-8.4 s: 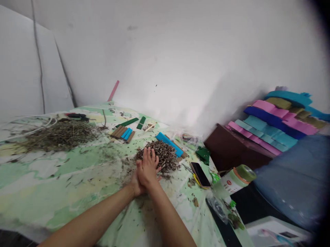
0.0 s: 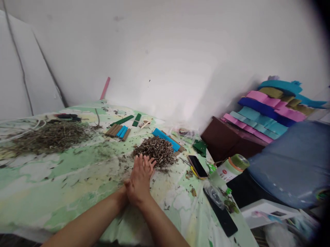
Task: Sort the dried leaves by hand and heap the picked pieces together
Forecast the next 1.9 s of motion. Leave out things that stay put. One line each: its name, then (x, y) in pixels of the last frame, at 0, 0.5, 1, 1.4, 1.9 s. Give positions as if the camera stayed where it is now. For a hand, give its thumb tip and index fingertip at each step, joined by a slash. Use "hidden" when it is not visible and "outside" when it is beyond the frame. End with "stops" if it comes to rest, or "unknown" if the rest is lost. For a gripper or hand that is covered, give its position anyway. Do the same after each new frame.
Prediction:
small ball of crushed dried leaves: hidden hidden hidden (142, 172) (151, 167)
right hand: (128, 171)/(139, 154) (127, 165)/(140, 149) (130, 163)/(141, 148) (150, 163)/(149, 157) (150, 167)/(148, 165)

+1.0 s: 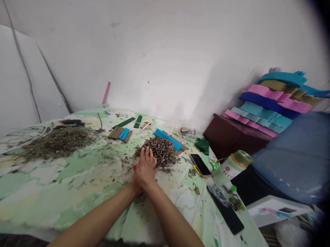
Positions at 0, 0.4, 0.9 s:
small ball of crushed dried leaves: hidden (144, 172) (152, 167)
left hand: (139, 160)/(148, 154) (138, 158)/(148, 154) (146, 157)/(155, 156)
right hand: (131, 164)/(142, 149) (151, 163)/(149, 158) (151, 168)/(149, 166)

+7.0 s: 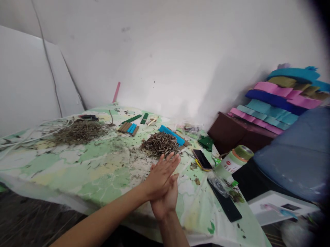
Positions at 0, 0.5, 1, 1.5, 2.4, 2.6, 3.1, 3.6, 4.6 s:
left hand: (179, 182)/(183, 163) (183, 203)/(190, 179) (180, 189)/(186, 170) unknown
right hand: (171, 173)/(167, 161) (176, 178)/(170, 166) (173, 175)/(170, 164) (169, 175)/(160, 170) (165, 170)/(151, 167) (163, 169)/(149, 167) (174, 170)/(162, 168) (178, 176)/(169, 174) (178, 178)/(170, 175)

